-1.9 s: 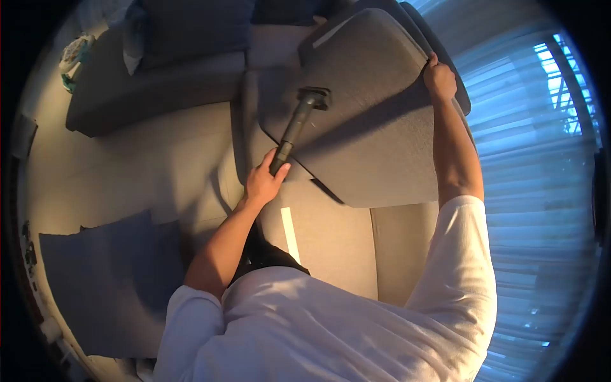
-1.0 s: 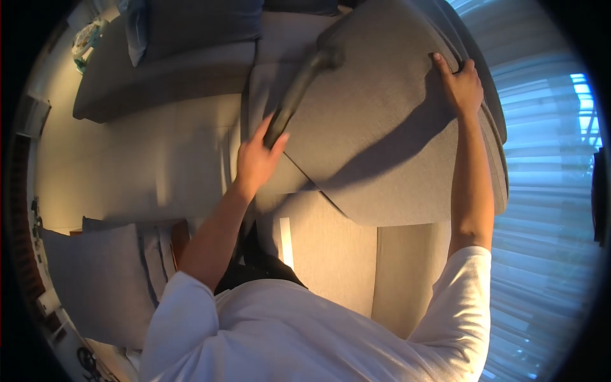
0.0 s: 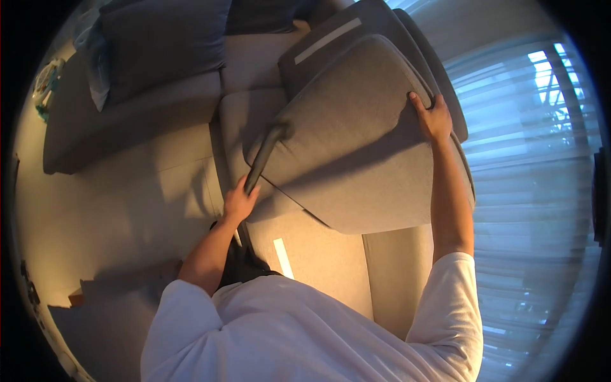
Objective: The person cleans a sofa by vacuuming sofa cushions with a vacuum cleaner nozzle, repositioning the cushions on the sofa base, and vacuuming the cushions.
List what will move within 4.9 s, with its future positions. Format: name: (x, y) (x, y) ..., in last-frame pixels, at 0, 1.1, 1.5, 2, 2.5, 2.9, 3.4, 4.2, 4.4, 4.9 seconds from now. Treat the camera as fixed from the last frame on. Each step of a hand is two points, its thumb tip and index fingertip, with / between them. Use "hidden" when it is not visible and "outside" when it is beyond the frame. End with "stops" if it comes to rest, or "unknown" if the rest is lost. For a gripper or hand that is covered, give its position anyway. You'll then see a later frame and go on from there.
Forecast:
vacuum nozzle with handle and hose: (262, 159) (315, 139) (265, 180) (264, 205) (294, 201) (374, 119) (331, 157) (284, 188) (358, 155) (299, 199)
gray sofa seat cushion: (365, 143) (376, 148) (354, 145) (352, 154) (366, 148) (376, 142) (382, 137) (375, 142) (383, 148) (365, 155)
left hand: (258, 188)/(245, 171) (296, 182)/(290, 154) (265, 208)/(252, 196) (266, 220)/(257, 218) (297, 227)/(289, 225) (360, 157)/(352, 132) (322, 199)/(312, 177) (282, 226)/(269, 210) (347, 213)/(331, 185) (301, 225)/(288, 214)
right hand: (411, 96)/(435, 100) (417, 95)/(442, 101) (404, 87)/(435, 87) (394, 99)/(424, 76) (393, 94)/(424, 75) (418, 92)/(427, 76) (442, 108)/(443, 107) (443, 130)/(453, 124) (448, 123)/(457, 125) (443, 110)/(453, 109)

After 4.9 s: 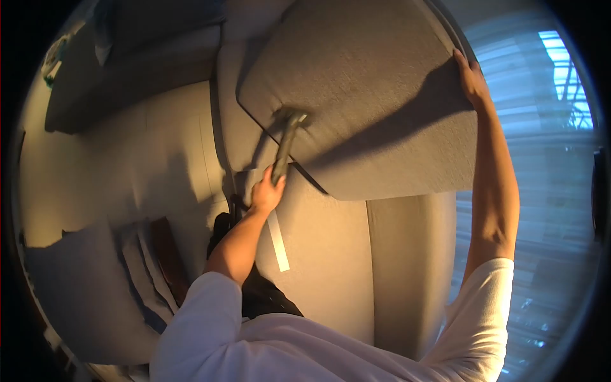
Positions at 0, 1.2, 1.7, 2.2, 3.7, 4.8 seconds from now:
vacuum nozzle with handle and hose: (284, 148) (226, 110) (245, 131) (373, 85) (445, 50) (404, 31)
gray sofa seat cushion: (365, 100) (355, 93) (358, 104) (377, 97) (418, 73) (384, 95)
left hand: (284, 178)/(271, 165) (235, 125)/(228, 127) (256, 150)/(249, 151) (346, 149)/(333, 109) (411, 101)/(398, 63) (378, 97)/(359, 58)
right hand: (456, 51)/(469, 59) (457, 46)/(472, 54) (458, 56)/(483, 69) (455, 57)/(480, 77) (484, 70)/(474, 50) (484, 115)/(489, 107)

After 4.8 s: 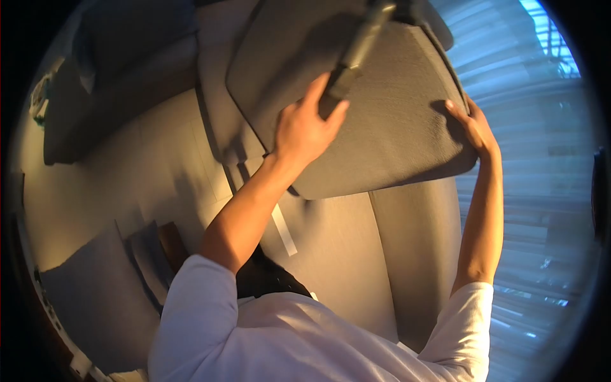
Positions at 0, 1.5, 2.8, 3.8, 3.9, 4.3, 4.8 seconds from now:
vacuum nozzle with handle and hose: (361, 45) (285, 193) (411, 136) (470, 60) (461, 25) (514, 104) (442, 177)
gray sofa seat cushion: (355, 95) (358, 121) (403, 143) (419, 141) (424, 141) (435, 144) (409, 138)
left hand: (345, 107)/(326, 75) (286, 220)/(273, 207) (376, 209)/(362, 164) (437, 99)/(420, 40) (422, 46)/outside (505, 171)/(472, 74) (391, 257)/(378, 211)
right hand: (445, 102)/(454, 90) (443, 105)/(455, 106) (477, 141)/(481, 122) (485, 139)/(485, 133) (484, 141)/(484, 134) (490, 144)/(487, 133) (485, 126)/(480, 117)

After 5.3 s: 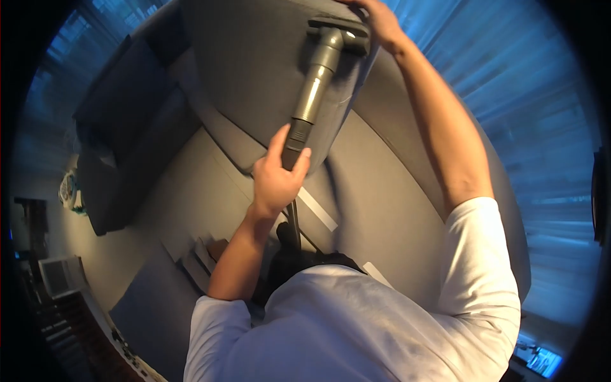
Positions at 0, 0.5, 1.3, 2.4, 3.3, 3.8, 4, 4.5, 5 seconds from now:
vacuum nozzle with handle and hose: (314, 89) (289, 157) (250, 159) (285, 136) (286, 117) (279, 193) (278, 198) (210, 194) (232, 184)
gray sofa seat cushion: (277, 67) (282, 81) (291, 85) (265, 94) (255, 94) (264, 94) (264, 89) (253, 72) (261, 112)
left hand: (307, 151)/(290, 126) (282, 193)/(271, 180) (248, 175)/(242, 175) (277, 205)/(256, 185) (290, 195)/(265, 175) (279, 214)/(270, 209) (278, 217)/(269, 214) (216, 211)/(217, 215) (236, 205)/(236, 209)
right hand: outside (334, 6)/(342, 5) (342, 6)/(354, 1) (315, 13)/(310, 8) (290, 30)/(300, 10) (303, 10)/outside (306, 7)/outside (288, 43)/(332, 12) (346, 169)/(398, 88)

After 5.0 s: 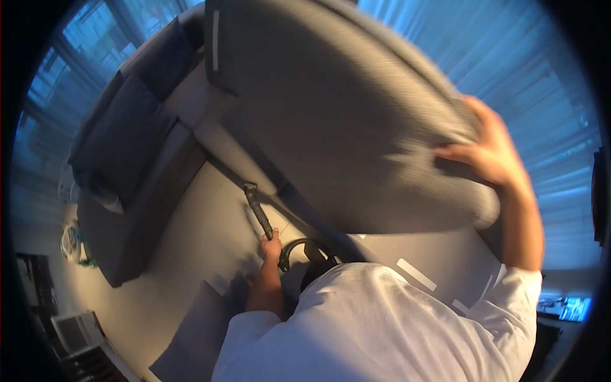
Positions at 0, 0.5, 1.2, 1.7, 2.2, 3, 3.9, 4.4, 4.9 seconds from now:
vacuum nozzle with handle and hose: (260, 212) (262, 209) (259, 189) (248, 192) (236, 194) stops
gray sofa seat cushion: (358, 124) (452, 268) (338, 335) (249, 286) (351, 287) (303, 276) (403, 264) (405, 300) outside
left hand: (276, 229)/(275, 234) (275, 243)/(267, 237) (275, 207)/(274, 197) (175, 183)/(203, 181) (254, 239)/(259, 209) (194, 175)/(213, 174) (241, 161)/(257, 157) (297, 184)/(315, 175) (358, 195)/(394, 188)
right hand: (443, 155)/(449, 102) outside/(568, 315) outside outside/(261, 375) (389, 362)/(415, 352) (351, 346)/(357, 330) (438, 342)/(441, 322) (435, 355)/(433, 348) outside

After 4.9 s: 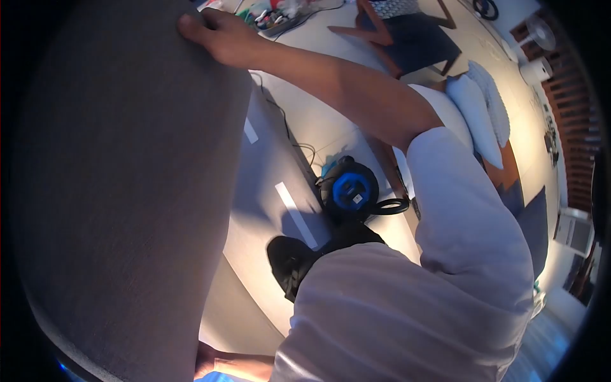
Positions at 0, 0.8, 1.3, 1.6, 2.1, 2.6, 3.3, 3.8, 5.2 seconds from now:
gray sofa seat cushion: (124, 181) (168, 93) (211, 86) (204, 97) (157, 90) (166, 96) (193, 116) (208, 114) (209, 116)
left hand: (179, 376)/(161, 355) (116, 235)/(115, 223) (128, 156)/(134, 162) (132, 180)/(140, 185) (132, 224)/(147, 227) (194, 154)/(207, 160) (211, 182)/(223, 180) (223, 175)/(234, 178) (221, 169)/(236, 173)
right hand: (177, 24)/(196, 24) (255, 21)/(252, 35) (247, 42)/(254, 49) (251, 50)/(251, 53) (201, 25)/(202, 32) (173, 43)/(183, 47) (177, 81)/(186, 76) (198, 75)/(209, 79) (199, 79)/(209, 79)

